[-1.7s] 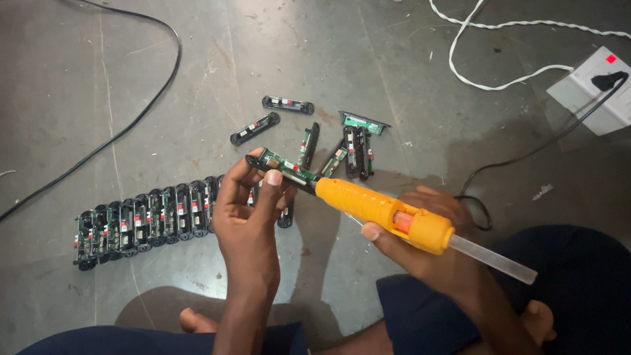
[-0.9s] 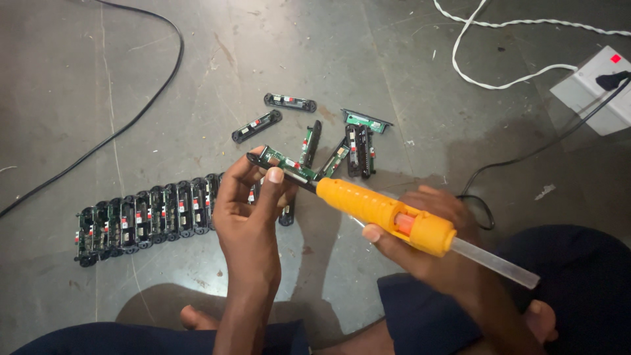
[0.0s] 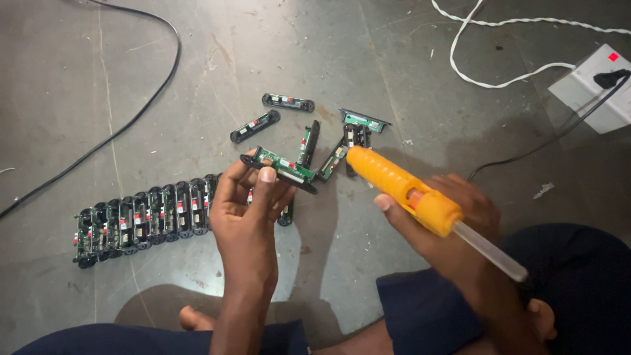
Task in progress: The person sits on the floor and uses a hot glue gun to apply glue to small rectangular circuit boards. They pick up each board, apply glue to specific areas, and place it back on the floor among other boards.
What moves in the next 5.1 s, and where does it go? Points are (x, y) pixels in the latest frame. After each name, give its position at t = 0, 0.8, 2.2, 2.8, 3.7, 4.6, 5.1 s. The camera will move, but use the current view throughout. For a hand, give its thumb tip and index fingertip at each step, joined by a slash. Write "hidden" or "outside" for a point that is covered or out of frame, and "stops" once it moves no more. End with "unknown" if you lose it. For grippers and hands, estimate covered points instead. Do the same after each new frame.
yellow hot glue gun: (404, 190) (408, 201) (393, 211) (394, 210) (396, 209) (394, 211) (400, 203)
green circuit board in black housing: (279, 170) (284, 169) (300, 172) (296, 170) stops
left hand: (265, 172)/(259, 155) (271, 174)/(264, 153) (299, 183)/(287, 160) (293, 181)/(279, 159) (287, 179)/(274, 155) (296, 181)/(282, 156) (287, 180)/(276, 155)
right hand: (382, 205)/(411, 206) (400, 216)/(400, 208) (371, 229)/(386, 221) (371, 228)/(390, 221) (374, 227)/(391, 219) (371, 227)/(391, 220) (377, 221)/(394, 215)

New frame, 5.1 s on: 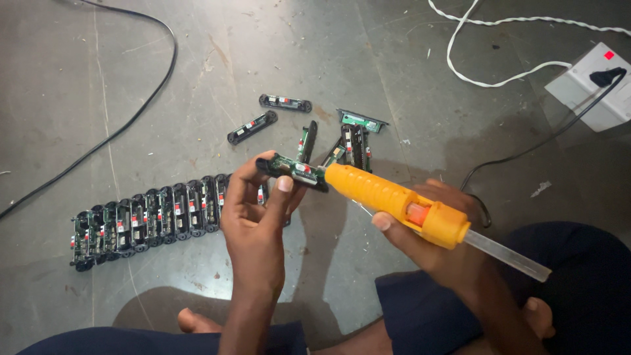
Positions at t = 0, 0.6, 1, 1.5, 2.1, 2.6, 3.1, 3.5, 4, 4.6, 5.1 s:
yellow hot glue gun: (398, 202) (453, 176) (441, 177) (423, 183) (410, 194) (399, 204) (400, 205) (400, 205) (394, 211) (394, 211) (399, 207)
green circuit board in black housing: (293, 172) (273, 176) (284, 179) (284, 177) (281, 172) (282, 171) (287, 171) stops
left hand: (285, 179)/(274, 155) (265, 178)/(252, 154) (271, 180)/(266, 159) (266, 181)/(253, 148) (262, 177)/(248, 152) (274, 176)/(250, 148) (280, 178)/(256, 148) (283, 179)/(259, 149) (278, 176)/(254, 146) (282, 178)/(260, 146) (282, 177)/(260, 146)
right hand: (375, 220)/(392, 214) (471, 180)/(428, 193) (457, 180)/(417, 182) (425, 189)/(400, 195) (401, 207)/(392, 212) (384, 224)/(397, 215) (379, 223)/(391, 214) (379, 222)/(393, 214) (376, 231)/(389, 220) stops

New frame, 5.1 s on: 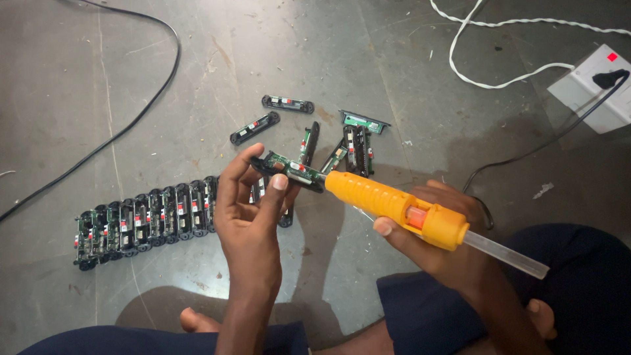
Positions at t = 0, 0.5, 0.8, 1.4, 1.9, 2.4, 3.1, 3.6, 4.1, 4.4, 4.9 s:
yellow hot glue gun: (398, 207) (397, 207) (492, 164) (438, 179) (423, 185) (425, 177) (426, 177) (427, 179) (421, 177) (419, 180) (415, 180)
green circuit board in black housing: (288, 172) (282, 171) (276, 170) (298, 182) (302, 190) (314, 215) (315, 213) (309, 206) (291, 201) (281, 198) (263, 194)
green circuit board in black housing: (287, 211) (287, 211) (287, 211) (287, 211) (287, 211) (287, 211) (287, 211) (278, 201) hidden hidden hidden
left hand: (281, 177)/(259, 147) (274, 178)/(253, 147) (266, 176)/(245, 147) (281, 184)/(270, 150) (286, 183)/(273, 145) (289, 195)/(306, 183) (322, 217)/(303, 203) (309, 219)/(289, 190) (285, 194)/(263, 183) (289, 201)/(254, 179) (273, 195)/(243, 186)
right hand: (377, 227)/(391, 216) (385, 227)/(396, 215) (509, 171)/(464, 163) (448, 190)/(415, 200) (428, 198)/(400, 204) (427, 181)/(401, 193) (428, 182)/(402, 196) (426, 183)/(401, 189) (420, 188)/(396, 193) (416, 188)/(392, 194) (415, 190)/(390, 197)

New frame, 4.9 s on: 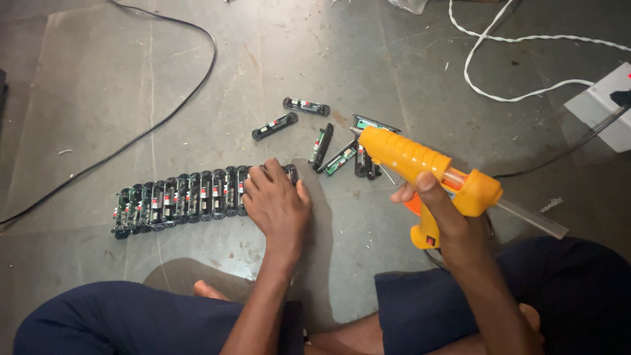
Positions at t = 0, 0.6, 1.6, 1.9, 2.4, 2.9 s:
green circuit board in black housing: (291, 179) (282, 183) stops
left hand: (299, 181)/(274, 170) (289, 180)/(254, 168) (260, 171)/(204, 178) (260, 172)/(203, 173) (255, 172)/(206, 174) (247, 177)/(205, 173)

